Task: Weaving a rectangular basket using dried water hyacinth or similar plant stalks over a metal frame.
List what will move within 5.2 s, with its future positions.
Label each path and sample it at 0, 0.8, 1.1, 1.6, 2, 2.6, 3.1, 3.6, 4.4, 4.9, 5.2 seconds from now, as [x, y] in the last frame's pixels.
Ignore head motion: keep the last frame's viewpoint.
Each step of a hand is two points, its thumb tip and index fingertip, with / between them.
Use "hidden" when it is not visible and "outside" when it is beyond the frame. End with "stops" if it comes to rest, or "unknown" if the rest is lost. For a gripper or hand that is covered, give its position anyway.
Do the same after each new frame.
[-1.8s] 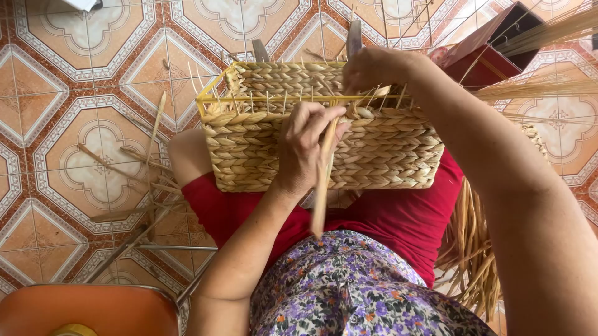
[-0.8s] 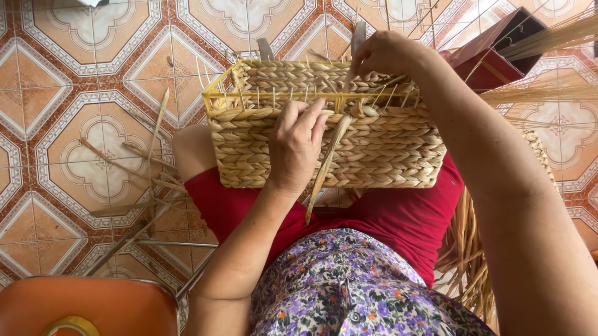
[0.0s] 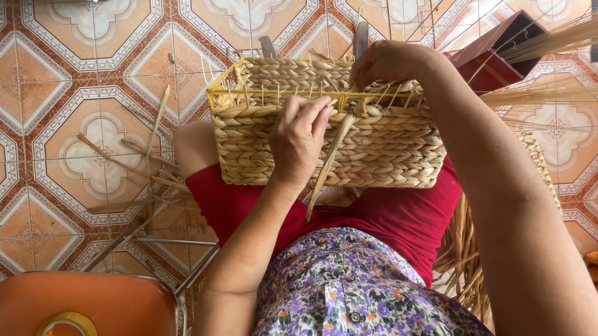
rectangular woven basket with yellow metal frame: [329, 124] [329, 124] [328, 122] [336, 122] [337, 124] [351, 127] [342, 124] [355, 120] stops
short dried water hyacinth stalk: [326, 166] [326, 166] [326, 166] [326, 166] [326, 166] [326, 166] [326, 166] [330, 132] [326, 132] [323, 131] hidden
long pale water hyacinth stalk: hidden [234, 214] [218, 205] [238, 185] [221, 181] [225, 188] [250, 175] [322, 120] [358, 71] [319, 121] [307, 124]
left hand: [331, 110]/[325, 100] [37, 329]/[52, 281] [111, 241]/[110, 194] [285, 128]/[298, 121] [251, 138]/[253, 135] [250, 163]/[259, 165] [313, 226]/[327, 205] [326, 138]/[325, 138] [345, 118]/[341, 119] [321, 132]/[306, 107] [301, 135]/[310, 113]
right hand: [357, 86]/[352, 84] [346, 95]/[341, 92] [366, 30]/[362, 31] [353, 105]/[358, 104] [421, 121]/[419, 113] [463, 126]/[467, 108] [462, 117]/[463, 103] [394, 127]/[390, 107] [352, 102]/[352, 102] [344, 102]/[348, 100] [330, 121]/[326, 107]

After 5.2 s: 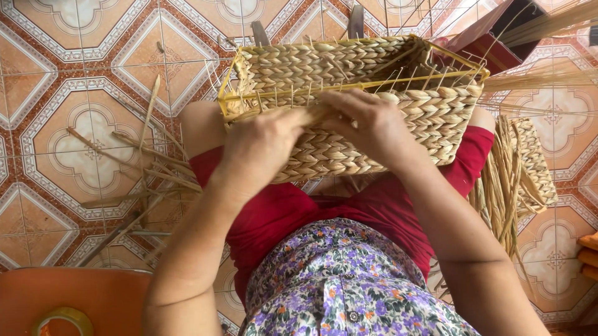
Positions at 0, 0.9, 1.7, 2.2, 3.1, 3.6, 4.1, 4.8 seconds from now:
long pale water hyacinth stalk: [304, 116] [271, 183] [300, 113] [328, 83] [304, 115] [141, 142] [286, 44] [145, 123]
left hand: [297, 127]/[306, 104] [324, 130]/[316, 109] [297, 129]/[297, 112] [313, 94]/[316, 91] [282, 133]/[285, 103] [294, 135]/[279, 124] [297, 94]/[302, 91] [266, 131]/[257, 131]
right hand: [327, 112]/[324, 97] [326, 98]/[322, 91] [329, 100]/[329, 95] [326, 96]/[328, 94] [321, 94]/[325, 86] [297, 104]/[298, 96] [307, 95]/[309, 87] [300, 102]/[301, 99]

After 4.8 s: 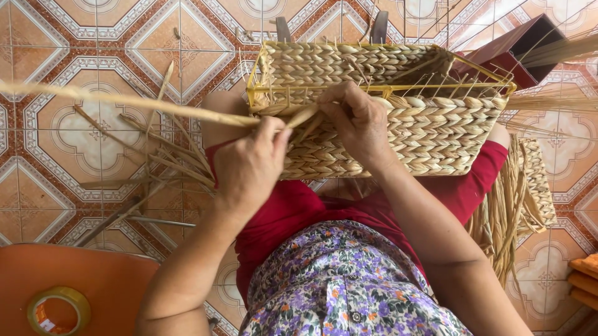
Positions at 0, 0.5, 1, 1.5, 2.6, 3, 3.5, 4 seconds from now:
rectangular woven basket with yellow metal frame: [378, 112] [379, 110] [377, 111] [378, 110] [382, 114] [358, 116] [355, 116] [364, 110]
short dried water hyacinth stalk: [301, 133] hidden hidden hidden hidden [271, 102] [265, 104] [264, 105]
long pale water hyacinth stalk: [168, 107] [201, 157] [307, 92] [270, 193] [267, 168] stops
left hand: [287, 127]/[277, 126] [298, 115]/[298, 106] [302, 93]/[304, 83] [302, 114]/[291, 88] [274, 107]/[264, 107] [255, 104]/[245, 111] [254, 106]/[243, 113] [250, 110]/[242, 106]
right hand: [325, 101]/[326, 98] [350, 84]/[346, 89] [318, 93]/[314, 88] [307, 102]/[307, 100] [350, 104]/[347, 93] [560, 166]/[555, 164] [516, 176]/[520, 175] [498, 168]/[507, 162]

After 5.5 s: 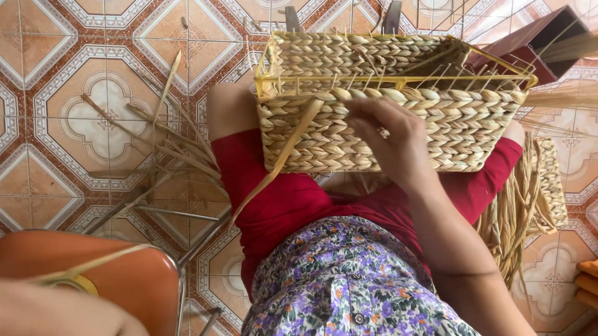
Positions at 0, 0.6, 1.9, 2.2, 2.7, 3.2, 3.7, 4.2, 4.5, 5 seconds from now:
rectangular woven basket with yellow metal frame: [391, 105] [387, 94] [397, 90] [396, 96] [392, 92] stops
long pale water hyacinth stalk: [278, 166] [284, 165] [289, 94] [294, 90] [135, 62] [224, 150] [170, 118] [206, 93] [198, 95] [198, 105]
long green-tipped water hyacinth stalk: hidden [183, 137] [181, 125] [168, 95] [143, 116] [169, 135] [274, 132] [220, 168] [192, 144] [149, 56]
right hand: [352, 124]/[350, 106] [333, 106]/[340, 102] [310, 94]/[313, 73] [311, 84]/[311, 82] [312, 84]/[316, 77] [322, 79]/[324, 72] [309, 86]/[308, 84] [311, 75]/[316, 74] [316, 77]/[317, 72] [290, 84]/[295, 81]

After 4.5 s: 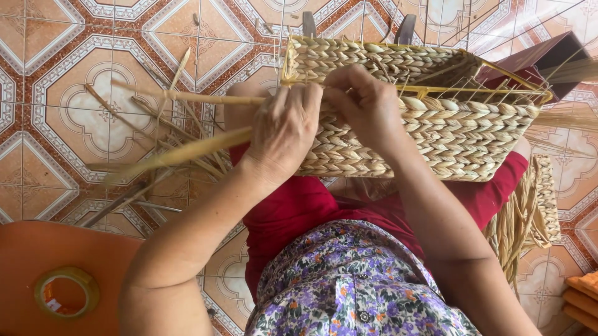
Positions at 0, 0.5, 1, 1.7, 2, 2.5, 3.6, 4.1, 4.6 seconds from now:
long pale water hyacinth stalk: [210, 98] [208, 108] [205, 116] [251, 125] [171, 126] [206, 45] [262, 153] stops
long green-tipped water hyacinth stalk: [201, 147] [164, 57] [234, 28] [262, 100] [204, 93] [163, 89] [325, 75] [341, 93] [317, 78]
left hand: [306, 96]/[306, 94] [294, 106]/[275, 96] [308, 98]/[303, 97] [266, 108]/[257, 99] [274, 115]/[280, 103] [283, 116]/[270, 99] [280, 89]/[285, 95] [274, 88]/[274, 75] [259, 91]/[262, 105]
right hand: [333, 87]/[334, 83] [306, 93]/[311, 90] [320, 84]/[321, 80] [307, 86]/[315, 84] [312, 90]/[315, 87] [293, 88]/[298, 85] [371, 83]/[355, 77] [420, 84]/[411, 87] [415, 90]/[403, 93]

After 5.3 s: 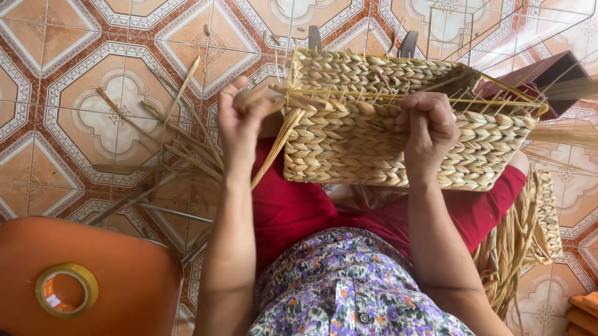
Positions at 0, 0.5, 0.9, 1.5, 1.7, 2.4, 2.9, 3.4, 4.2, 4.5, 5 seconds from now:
rectangular woven basket with yellow metal frame: [409, 121] [411, 120] [408, 117] [408, 116] [412, 113] [390, 122] [387, 136] [414, 138] [409, 139] [408, 139] [400, 137]
long pale water hyacinth stalk: [271, 154] [271, 154] [280, 128] [175, 115] [244, 119] outside hidden hidden hidden hidden [412, 221]
long green-tipped water hyacinth stalk: [257, 95] [188, 118] [224, 90] [281, 117] [301, 126] [382, 165] [388, 212] [392, 209] [400, 148] [383, 169] [326, 165]
left hand: [248, 91]/[252, 89] [178, 110]/[199, 97] [270, 131]/[268, 131] [284, 98]/[283, 95] [289, 97]/[283, 101] [273, 82]/[301, 55] [352, 174]/[331, 136] [453, 193]/[446, 193] [477, 210]/[509, 194] [475, 205]/[500, 185] [411, 184]/[410, 164]
right hand: [417, 101]/[406, 105] [356, 94]/[362, 67] [297, 89]/[284, 57] [288, 95]/[286, 73] [286, 97]/[292, 79] [518, 146]/[524, 137] [491, 172]/[494, 164] [470, 185]/[488, 169] [487, 165]/[496, 160] [488, 168]/[496, 163] [496, 163]/[507, 168]

